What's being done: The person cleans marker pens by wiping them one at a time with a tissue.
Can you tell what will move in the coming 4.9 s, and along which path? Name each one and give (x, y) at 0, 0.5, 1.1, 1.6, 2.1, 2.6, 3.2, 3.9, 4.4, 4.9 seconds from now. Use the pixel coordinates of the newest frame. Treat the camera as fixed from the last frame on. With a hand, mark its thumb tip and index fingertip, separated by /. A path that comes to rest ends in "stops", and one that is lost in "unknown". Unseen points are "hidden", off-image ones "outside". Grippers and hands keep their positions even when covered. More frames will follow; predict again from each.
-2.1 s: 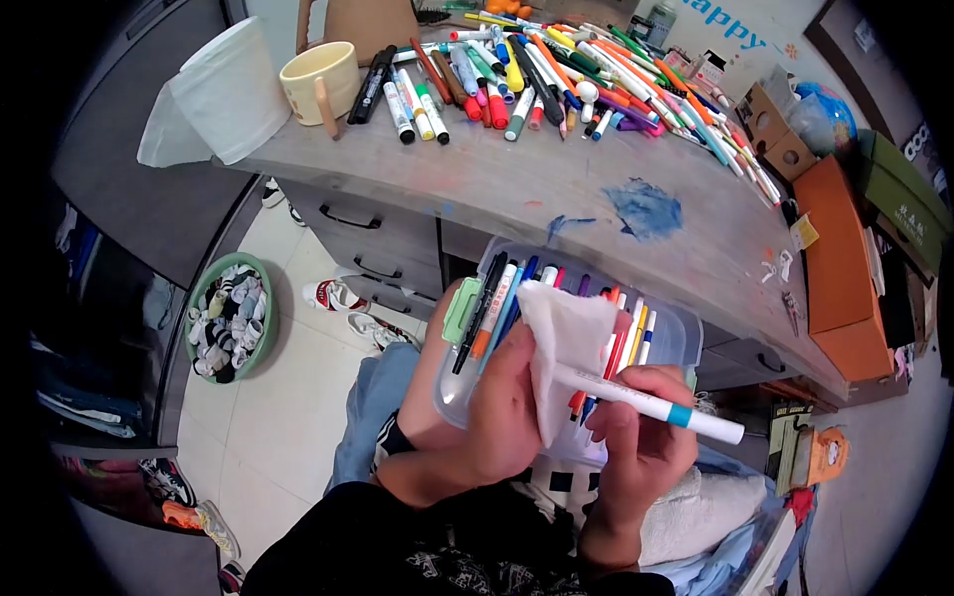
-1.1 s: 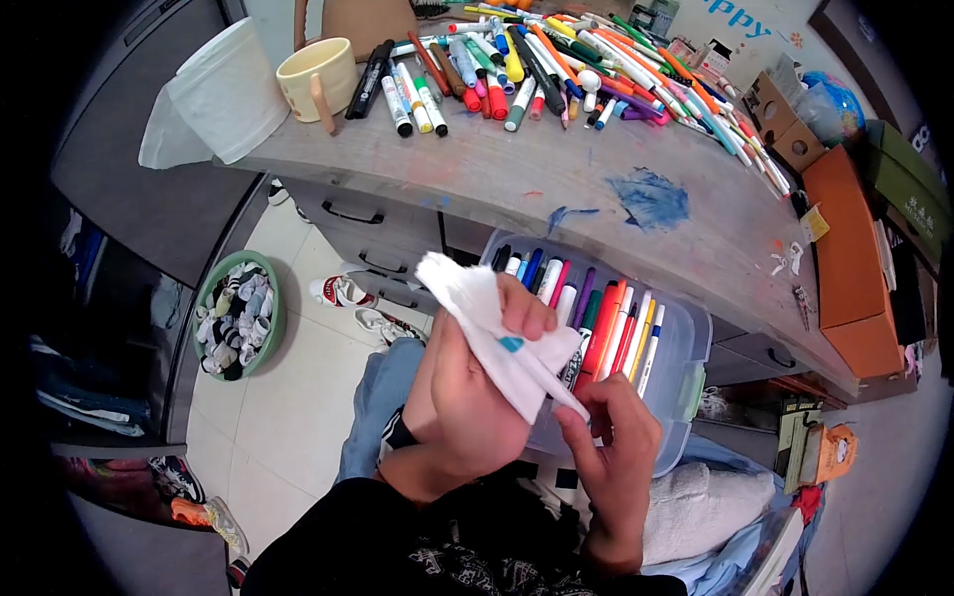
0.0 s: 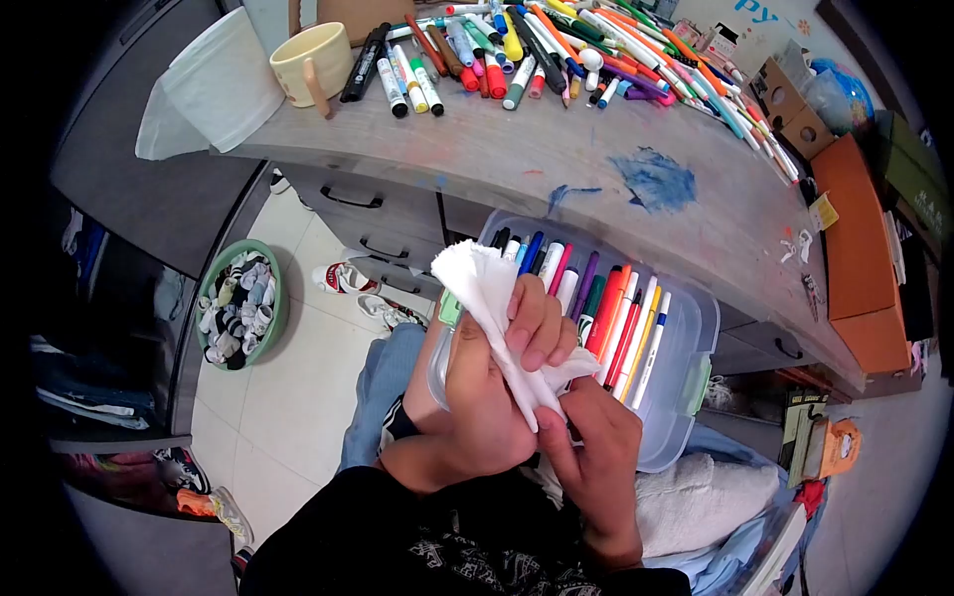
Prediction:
white tissue: (489, 302) (468, 298) (458, 292) (439, 295) (406, 307) (401, 305) (414, 298) (438, 286) (449, 294) (461, 303)
white marker with teal band: (543, 387) (522, 385) (514, 374) (507, 380) (695, 343) (677, 354) (662, 349) stops
white marker with red lettering: hidden hidden hidden hidden hidden hidden hidden hidden (745, 127) (725, 203)
left hand: (475, 280)/(509, 326) (451, 267)/(475, 298) (453, 265)/(473, 294) (422, 265)/(445, 296) (375, 256)/(396, 282) (370, 261)/(395, 288) (391, 255)/(407, 279) (410, 257)/(442, 298) unknown
right hand: (533, 415)/(559, 417) (526, 427)/(553, 424) (529, 423)/(555, 426) (530, 436)/(558, 435) (690, 400)/(694, 433) (673, 397)/(690, 420) (742, 328)/(757, 355) (750, 143)/(757, 138) (754, 144)/(765, 145) (767, 284)/(779, 272)

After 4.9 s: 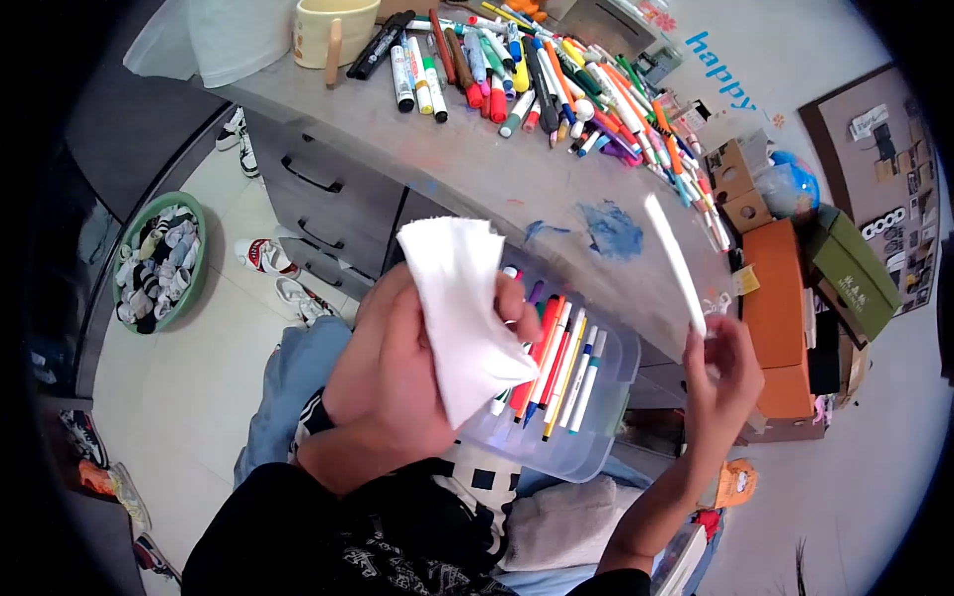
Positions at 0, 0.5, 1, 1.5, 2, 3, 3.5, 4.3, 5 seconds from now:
white tissue: (464, 313) (530, 326) (535, 338) (556, 330) (532, 335) (522, 326) (504, 314) (467, 303) (438, 291)
white marker with red lettering: (675, 265) (523, 341) (519, 325) (522, 284) (507, 293) (506, 421) (495, 419) (483, 415) (593, 398)
left hand: (428, 270)/(488, 298) (472, 282)/(565, 282) (499, 287)/(575, 322) (546, 336)/(568, 362) (511, 354)/(538, 393) (485, 312)/(534, 379) (482, 290)/(514, 345) (460, 275)/(478, 324) (370, 237)/(478, 215)
right hand: (698, 334)/(709, 327) (536, 427)/(557, 411) (528, 417)/(555, 414) (522, 407)/(550, 406) (502, 429)/(522, 422) (488, 457)/(504, 455) (480, 467)/(500, 464) (479, 470)/(502, 472) (636, 471)/(616, 449)

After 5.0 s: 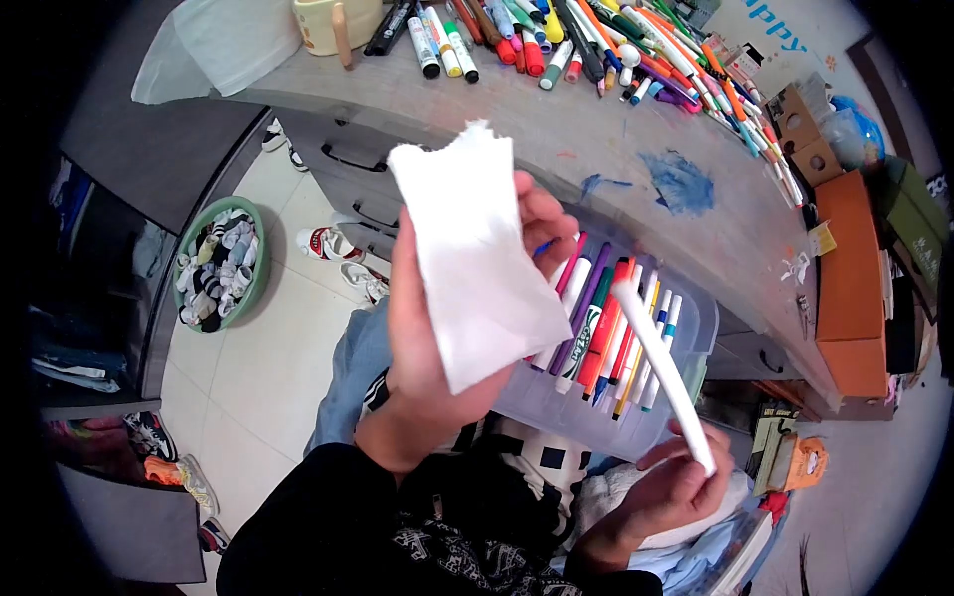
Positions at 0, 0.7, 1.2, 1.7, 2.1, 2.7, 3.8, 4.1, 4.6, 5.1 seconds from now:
white tissue: (474, 261) (579, 301) (576, 293) (600, 301) (609, 298) (620, 331) (608, 325) (605, 325) (570, 301) (554, 290)
white marker with red lettering: (665, 377) (668, 478) (700, 492) (698, 386) (595, 314) (601, 272) (579, 418) (573, 421) (567, 400) (558, 396)
left hand: (391, 209)/(512, 169) (465, 247)/(651, 263) (471, 241)/(648, 259) (511, 250)/(646, 272) (546, 258)/(647, 284) (602, 349)/(668, 345) (590, 327)/(647, 355) (576, 334)/(644, 363) (583, 287)/(583, 327) (565, 272)/(563, 312)
right hand: (706, 465)/(688, 435) (747, 546)/(723, 509) (751, 555)/(769, 520) (645, 389)/(648, 342) (581, 395)/(603, 360) (577, 403)/(612, 395) (551, 436)/(577, 439) (543, 447)/(569, 446) (548, 450)/(571, 458) (546, 455)/(570, 461)

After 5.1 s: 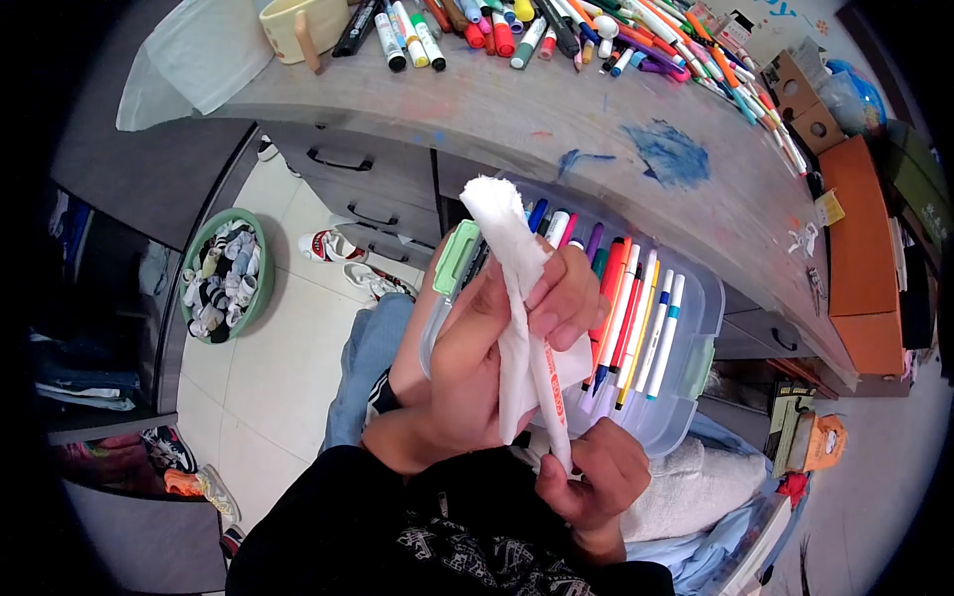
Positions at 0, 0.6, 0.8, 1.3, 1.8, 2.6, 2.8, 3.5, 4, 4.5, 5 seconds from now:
white tissue: (516, 276) (434, 291) (434, 294) (424, 289) (431, 288) (442, 286) (444, 289) (473, 233) (498, 243) (496, 245) (526, 263)
white marker with red lettering: (550, 387) (683, 380) (663, 366) (671, 334) (639, 333) (643, 364) (647, 365) (668, 329) stops
light blue pen: hidden hidden hidden hidden hidden hidden hidden (744, 101) (744, 101) (744, 101) (797, 199)
left hand: (526, 255)/(528, 300) (396, 204)/(406, 237) (399, 203)/(414, 240) (387, 202)/(406, 240) unknown
right hand: (538, 450)/(565, 456) (644, 467)/(637, 472) (680, 431)/(673, 458) (689, 390)/(684, 422) (681, 390)/(681, 394) (639, 404)/(669, 359) (633, 418)/(671, 344) (653, 403)/(687, 321) (774, 144)/(781, 144) (757, 125)/(762, 120) (832, 270)/(844, 263)

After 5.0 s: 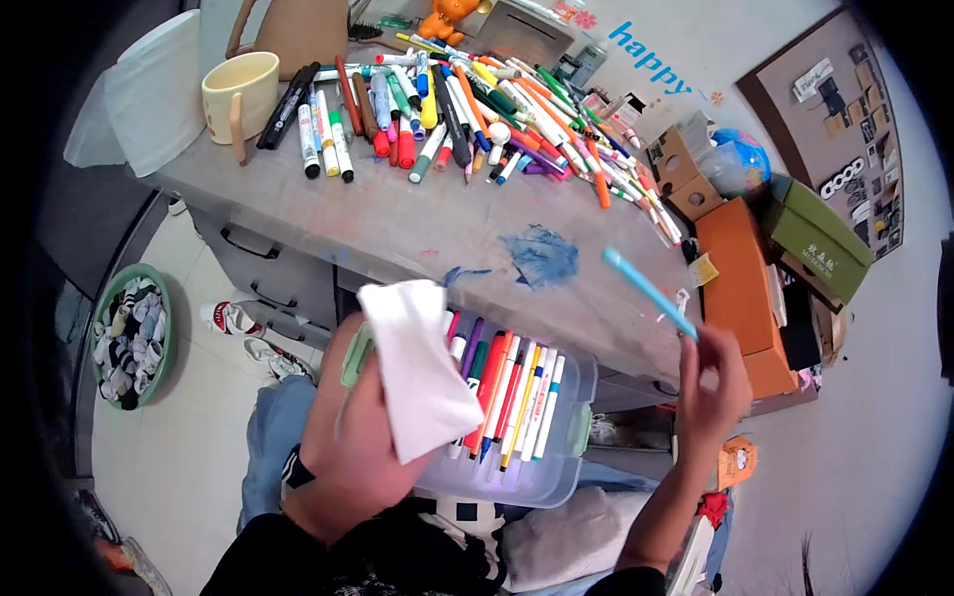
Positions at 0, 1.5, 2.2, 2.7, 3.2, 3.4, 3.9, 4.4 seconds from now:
white tissue: (419, 367) (448, 387) (454, 386) (460, 387) (458, 387) (456, 386) (465, 391) (479, 418)
light blue pen: (650, 294) (468, 469) (464, 473) (462, 476) (466, 477) (464, 476) (475, 478) (478, 434)
left hand: (382, 342)/(423, 323) (431, 372)/(459, 414) (450, 373)/(465, 413) (471, 383)/(471, 416) (435, 372)/(469, 420) (441, 375)/(468, 416) (461, 387)/(477, 421) (463, 406)/(491, 453)
right hand: (688, 340)/(699, 333) (455, 495)/(475, 479) (449, 515)/(523, 444) (438, 524)/(514, 434) (443, 515)/(504, 448) (455, 501)/(500, 448) (467, 497)/(506, 453) (477, 498)/(510, 467)

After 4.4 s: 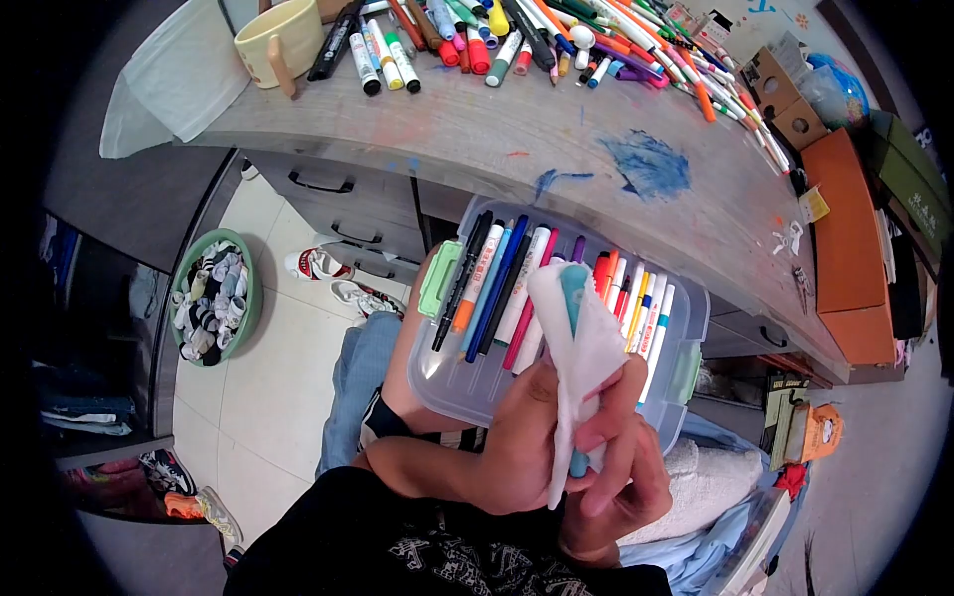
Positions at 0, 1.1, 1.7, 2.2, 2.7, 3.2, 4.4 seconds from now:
white tissue: (578, 350) (622, 374) (605, 358) (625, 355) (639, 370) (653, 381) (669, 420)
light blue pen: (575, 372) (620, 315) (603, 290) (635, 286) (659, 299) (679, 311) (721, 362)
left hand: (558, 334)/(590, 399) (584, 368)/(649, 395) (578, 334)/(637, 371) (593, 323)/(652, 382) (610, 349)/(670, 383) (621, 367)/(674, 383) (644, 420)/(674, 414)
right hand: (566, 452)/(609, 415) (596, 441)/(643, 405) (655, 292)/(615, 208) (646, 249)/(627, 233) (682, 252)/(664, 240) (712, 272)/(697, 249) (814, 283)/(791, 253)

